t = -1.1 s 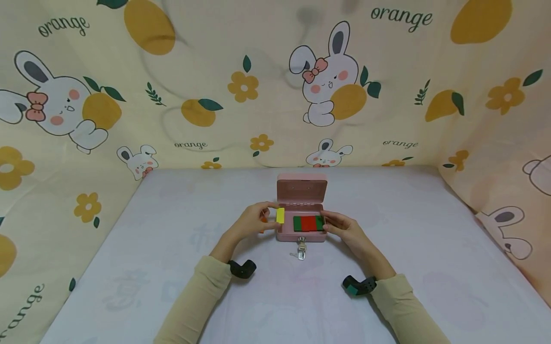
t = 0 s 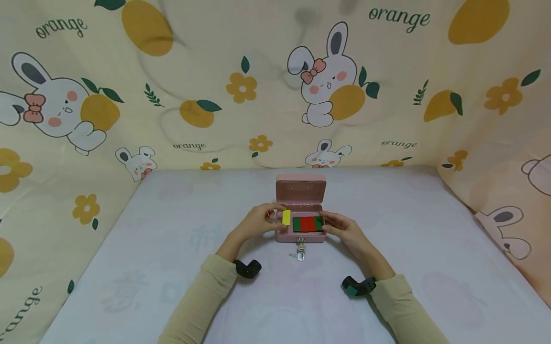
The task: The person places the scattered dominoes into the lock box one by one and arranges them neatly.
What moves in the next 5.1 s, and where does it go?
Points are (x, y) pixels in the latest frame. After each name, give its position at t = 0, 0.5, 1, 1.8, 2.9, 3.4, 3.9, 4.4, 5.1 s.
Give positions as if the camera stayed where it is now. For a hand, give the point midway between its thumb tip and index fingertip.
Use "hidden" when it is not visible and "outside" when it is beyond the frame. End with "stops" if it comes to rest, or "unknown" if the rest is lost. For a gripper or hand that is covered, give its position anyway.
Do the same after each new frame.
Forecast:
left hand: (292, 219) (294, 221) (294, 222) (295, 223) (295, 223) (296, 223) (293, 220) (287, 218) (278, 215)

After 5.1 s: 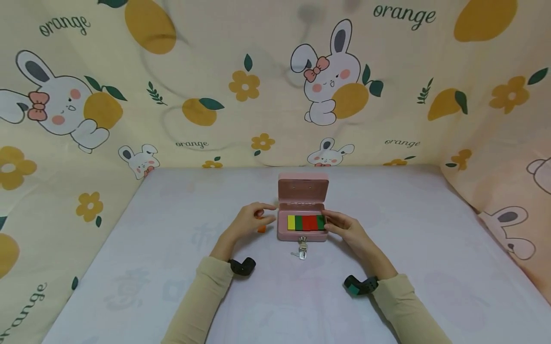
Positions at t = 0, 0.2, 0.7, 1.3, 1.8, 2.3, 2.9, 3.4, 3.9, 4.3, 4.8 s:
orange domino: (262, 226) (262, 226) (262, 226) (263, 225) (263, 224) (263, 225) (263, 224) (263, 223) (265, 221) (266, 219) (269, 218)
left hand: (280, 214) (279, 215) (275, 221) (271, 225) (268, 225) (268, 226) (268, 226) (268, 225) (271, 222) (273, 220) (275, 219)

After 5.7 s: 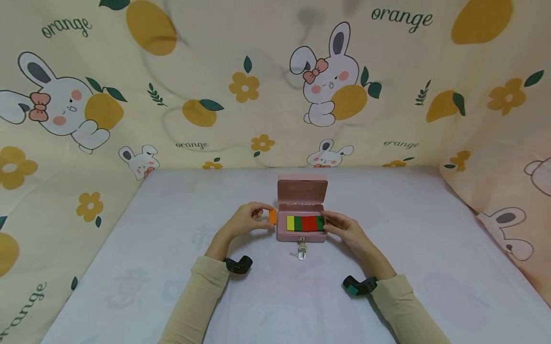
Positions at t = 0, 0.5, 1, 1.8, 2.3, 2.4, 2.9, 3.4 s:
orange domino: (273, 217) (276, 216) (280, 214) (284, 216) (285, 217) stops
left hand: (279, 218) (282, 216) (287, 214) (291, 217) stops

